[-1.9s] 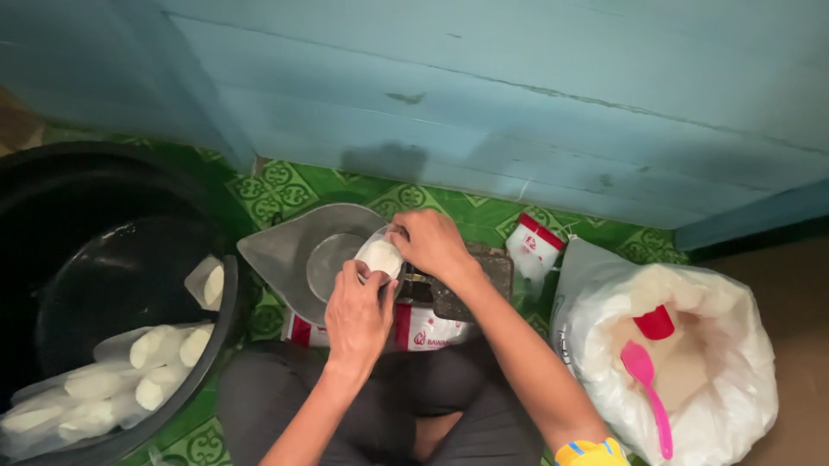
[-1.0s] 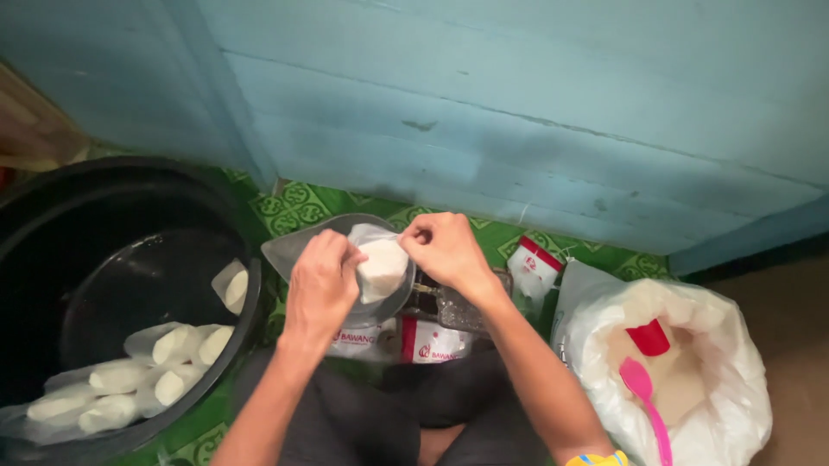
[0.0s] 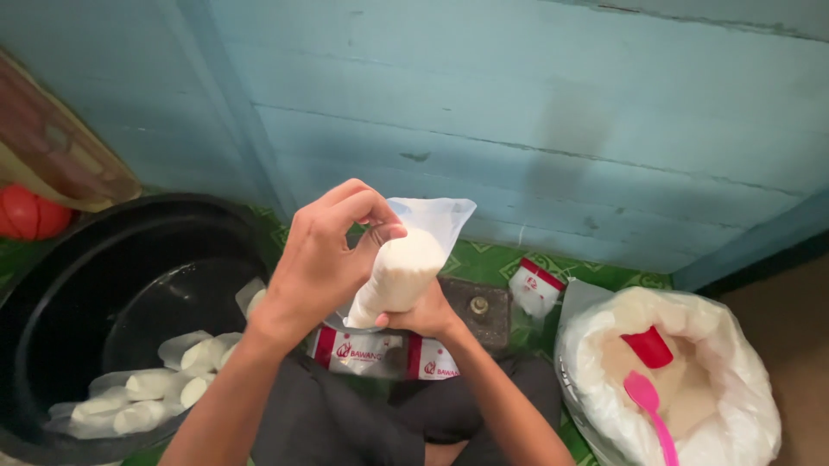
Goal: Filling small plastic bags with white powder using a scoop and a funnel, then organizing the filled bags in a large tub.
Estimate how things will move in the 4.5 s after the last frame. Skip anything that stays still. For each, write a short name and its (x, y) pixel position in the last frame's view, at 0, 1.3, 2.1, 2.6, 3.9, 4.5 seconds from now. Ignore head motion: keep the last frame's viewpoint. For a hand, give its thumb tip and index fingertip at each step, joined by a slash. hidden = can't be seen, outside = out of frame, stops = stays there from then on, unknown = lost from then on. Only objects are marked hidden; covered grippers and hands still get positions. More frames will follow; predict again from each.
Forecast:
small plastic bag of white powder: (404, 268) (426, 248) (446, 244) (446, 246) stops
left hand: (395, 221)/(393, 225) (467, 296)/(439, 246) (415, 331)/(398, 285) (417, 332)/(398, 282) (412, 324)/(400, 296) (392, 326)/(395, 316)
right hand: (373, 329)/(386, 278) (455, 306)/(462, 292) (428, 304)/(435, 263) (424, 307)/(435, 268) (441, 287)/(453, 248) (436, 293)/(449, 252)

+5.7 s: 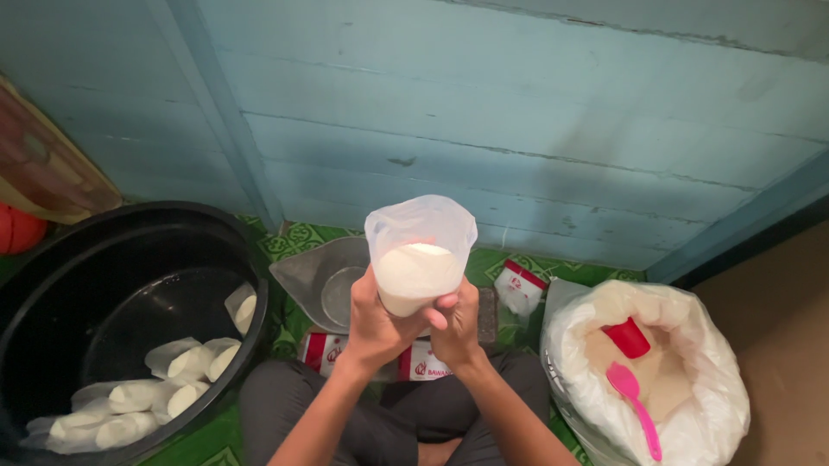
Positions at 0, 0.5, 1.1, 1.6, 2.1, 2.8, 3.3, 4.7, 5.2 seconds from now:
small plastic bag of white powder: (418, 265) (394, 267) (361, 272) (286, 291) (42, 416) outside hidden outside (21, 344)
left hand: (459, 314)/(419, 255) (457, 332)/(405, 246) (394, 304)/(380, 278) (377, 343)/(352, 253) (325, 361)/(273, 309) (152, 447)/(108, 414) outside (290, 451)/(255, 463) (294, 458)/(263, 464)
right hand: (437, 318)/(418, 283) (441, 312)/(422, 305) (456, 309)/(428, 247) (409, 301)/(378, 258) (315, 376)/(302, 278) (46, 433)/(32, 434) outside (138, 316)/(127, 319) (169, 319)/(165, 325)

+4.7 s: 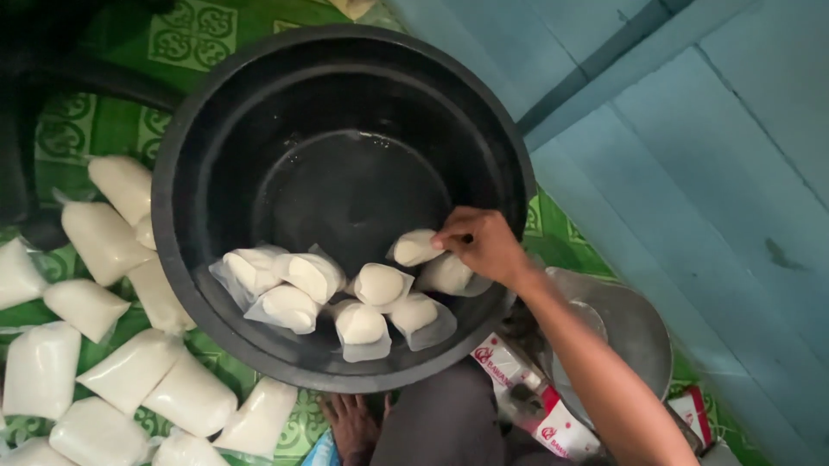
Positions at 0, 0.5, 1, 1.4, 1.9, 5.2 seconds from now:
small plastic bag of white powder: (418, 249) (419, 264) (414, 285) (414, 285) (414, 285) hidden
small plastic bag of white powder: (380, 285) (380, 285) (369, 259) (363, 260) (365, 273) outside
left hand: (388, 401)/(353, 383) (382, 403)/(352, 382) (392, 403)/(360, 380) (392, 395)/(359, 374) (390, 390)/(356, 364) outside
right hand: (444, 243)/(433, 238) (451, 258)/(440, 257) (363, 232)/(355, 231) (377, 237)/(358, 234) (381, 267)/(371, 268) outside

